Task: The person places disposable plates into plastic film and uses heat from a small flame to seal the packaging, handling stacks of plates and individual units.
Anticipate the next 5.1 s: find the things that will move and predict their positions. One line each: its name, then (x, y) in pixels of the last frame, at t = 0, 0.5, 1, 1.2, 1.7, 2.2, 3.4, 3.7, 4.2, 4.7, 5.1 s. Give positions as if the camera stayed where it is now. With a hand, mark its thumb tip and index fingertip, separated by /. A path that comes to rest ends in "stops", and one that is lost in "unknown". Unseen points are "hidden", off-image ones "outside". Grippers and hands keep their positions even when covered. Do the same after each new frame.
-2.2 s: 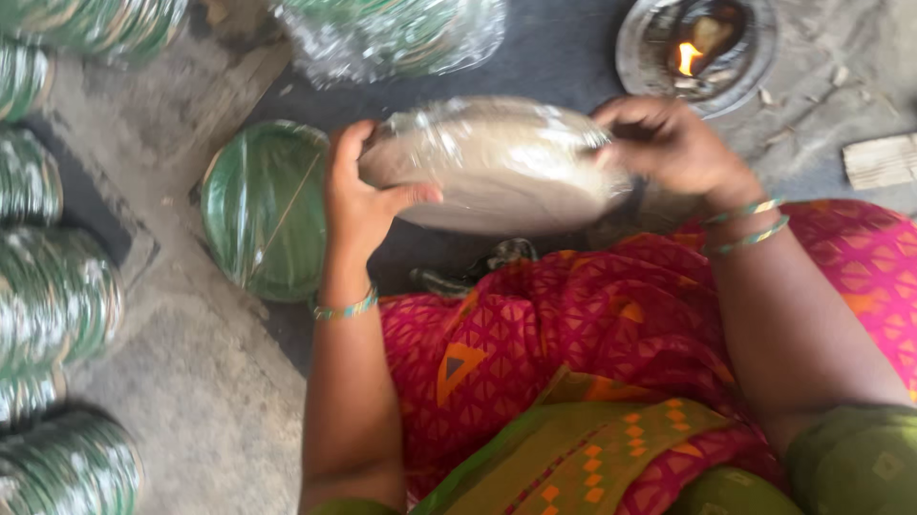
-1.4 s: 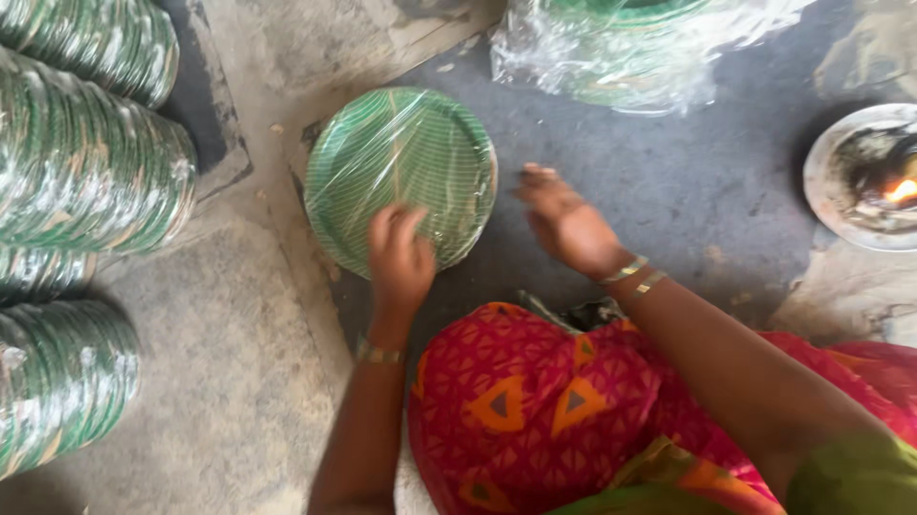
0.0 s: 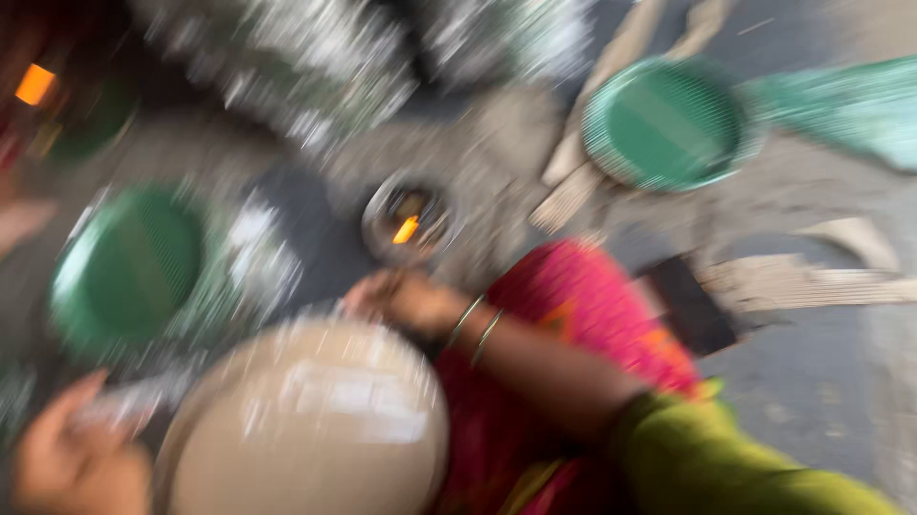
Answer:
plastic-wrapped pack of green plates: (304, 426) (137, 412) (294, 424) (306, 372) (346, 310) (345, 302) (251, 331) (354, 345) (394, 297) (352, 356) (375, 358)
left hand: (127, 424)/(124, 393) (103, 458)/(104, 440) (20, 514)/(11, 476) (43, 437)/(52, 411) (332, 425)/(288, 424) (344, 382)/(345, 389) (157, 417)/(163, 410) (252, 335)/(249, 338) (313, 256)/(306, 262) (242, 351)/(242, 350) (224, 380)/(254, 362)
right hand: (358, 300)/(347, 298) (327, 426)/(286, 341) (362, 317)/(339, 309) (368, 246)/(375, 246) (427, 304)/(439, 273) (421, 324)/(434, 326) (371, 300)/(365, 308) (367, 285)/(374, 270) (432, 219)/(443, 211) (348, 317)/(350, 319) (295, 366)/(283, 363)

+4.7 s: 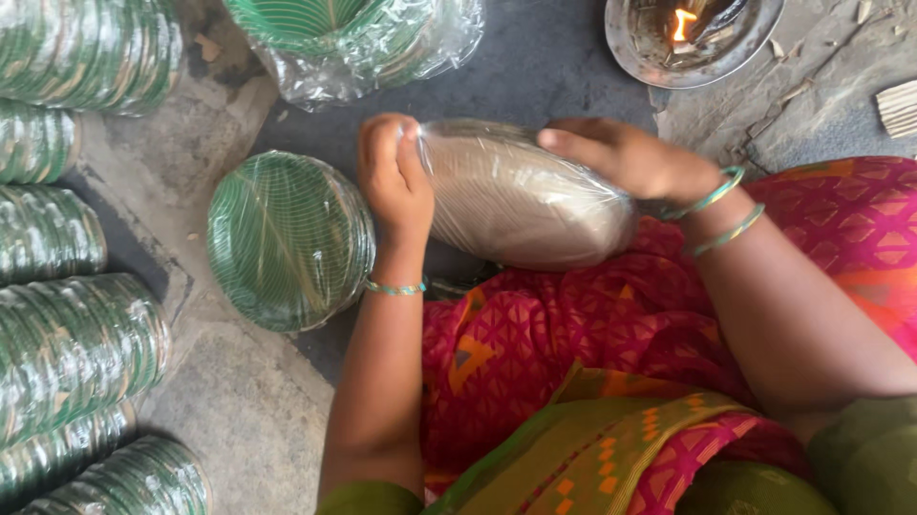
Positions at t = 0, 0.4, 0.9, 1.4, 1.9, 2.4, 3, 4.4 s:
plastic-wrapped pack of green plates: (523, 195) (547, 211) (584, 157) (563, 159) (493, 172) (518, 131) (516, 249) (568, 149)
left hand: (407, 124)/(407, 121) (379, 148)/(411, 140) (501, 167)/(480, 154) (477, 159)/(459, 153) (448, 221)/(391, 187) (463, 229)/(442, 199) (241, 271)/(238, 255) (444, 97)/(439, 103)
right hand: (542, 144)/(535, 144) (460, 175)/(449, 165) (695, 58)/(694, 66) (676, 68)/(674, 69) (602, 96)/(594, 89) (625, 180)/(638, 161) (751, 86)/(738, 86) (676, 48)/(702, 40)

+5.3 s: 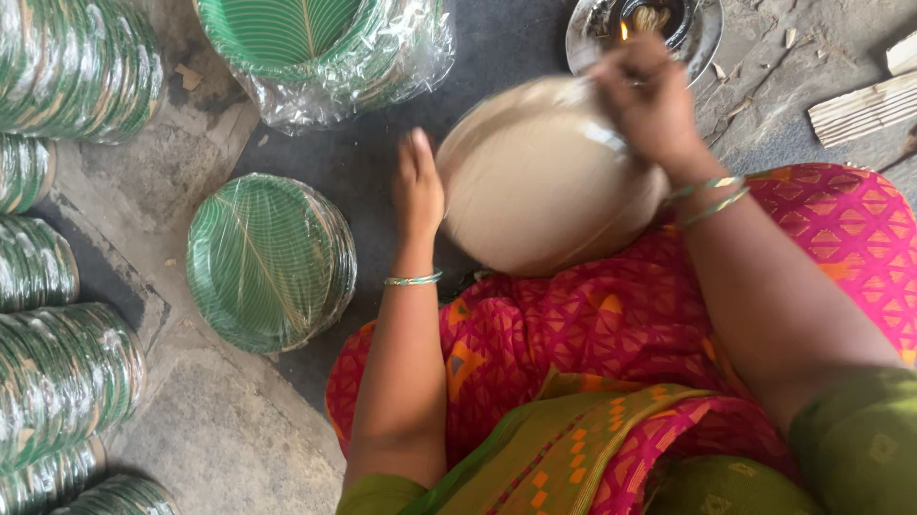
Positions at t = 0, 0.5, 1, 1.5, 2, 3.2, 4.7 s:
plastic-wrapped pack of green plates: (547, 176) (530, 153) (351, 254) (277, 279) (236, 270) stops
plastic-wrapped pack of green plates: (289, 29) (289, 29) (289, 29) (289, 29) (289, 29) (419, 256) (448, 170)
left hand: (425, 137)/(431, 136) (454, 159)/(441, 156) (325, 292)/(229, 281) (321, 355)/(295, 355) (271, 217)/(237, 187) (153, 98)/(199, 130) (408, 247)/(405, 235)
right hand: (598, 73)/(602, 76) (642, 79)/(638, 81) (414, 260)/(383, 220) (317, 302)/(299, 308) (387, 234)/(364, 222) (541, 112)/(527, 105) (554, 172)/(555, 182)

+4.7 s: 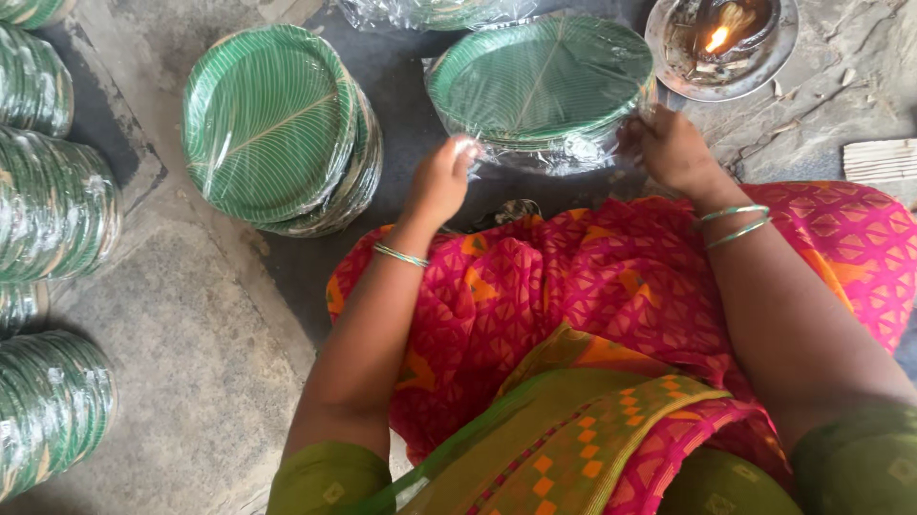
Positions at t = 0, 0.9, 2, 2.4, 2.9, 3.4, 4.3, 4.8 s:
plastic-wrapped pack of green plates: (542, 83) (546, 135) (614, 112) (601, 128) (591, 147) (626, 125) (601, 118) (548, 120)
left hand: (470, 150)/(471, 138) (452, 44)/(450, 31) (566, 9)/outside (523, 42)/(530, 30) (479, 56)/(491, 55) (547, 139)/(512, 103) (532, 128)/(495, 49) (507, 179)/(508, 132)
right hand: (632, 121)/(626, 133) (651, 53)/(654, 57) (712, 63)/(747, 45) (653, 76)/(640, 71) (533, 93)/(530, 72) (745, 65)/(733, 72) (696, 109)/(705, 96) (622, 153)/(636, 133)

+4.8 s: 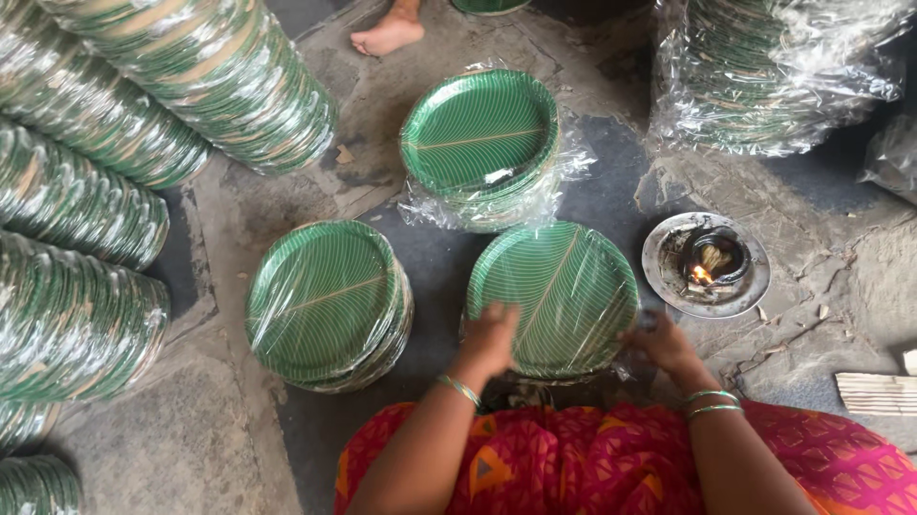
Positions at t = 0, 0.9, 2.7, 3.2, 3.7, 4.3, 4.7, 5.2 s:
plastic-wrapped pack of green plates: (553, 298) (607, 461) (633, 329) (713, 359) (660, 293) (648, 290) (636, 286) (335, 240)
left hand: (515, 342)/(518, 302) (412, 341)/(399, 343) (537, 257)/(538, 241) (566, 236)/(561, 210) (546, 320)/(543, 310) (550, 290)/(529, 285) (533, 293)/(513, 261) (331, 338)/(268, 322)
right hand: (619, 331)/(632, 314) (774, 340)/(757, 322) (629, 312)/(614, 304) (592, 299)/(584, 288) (718, 265)/(713, 263) (719, 270)/(718, 275) (680, 292)/(665, 281) (408, 295)/(384, 289)

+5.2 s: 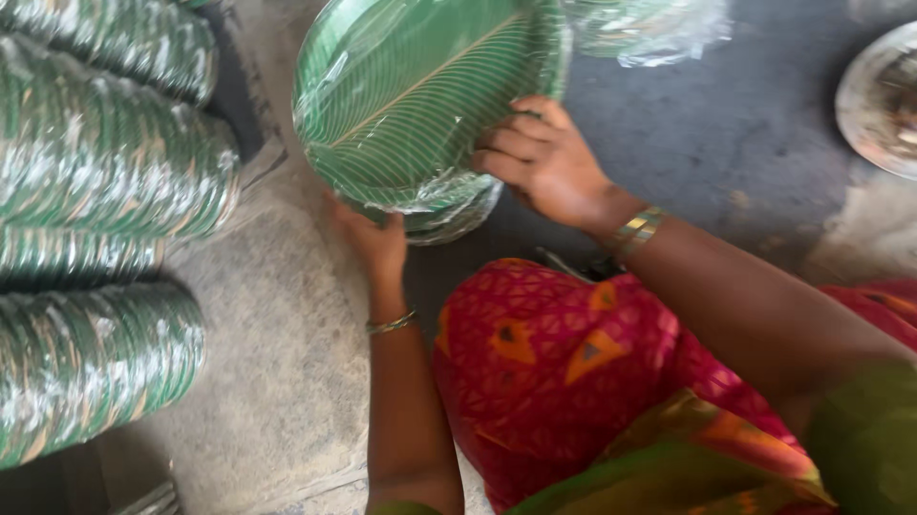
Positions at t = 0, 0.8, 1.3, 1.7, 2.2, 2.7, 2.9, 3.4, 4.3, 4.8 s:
plastic-wrapped pack of green plates: (427, 94) (367, 101) stops
plastic-wrapped pack of green plates: outside outside outside (630, 79) (707, 107) (664, 148) (690, 121) (747, 187) (726, 164) (774, 179)
left hand: (407, 201)/(337, 180) (557, 31)/outside unknown
right hand: (509, 167)/(482, 161) (649, 127)/(637, 102) (812, 123)/(810, 98) (864, 111)/(865, 85) (880, 231)/(872, 219) (697, 236)/(732, 245) (759, 215)/(749, 216) outside (896, 118)/outside outside

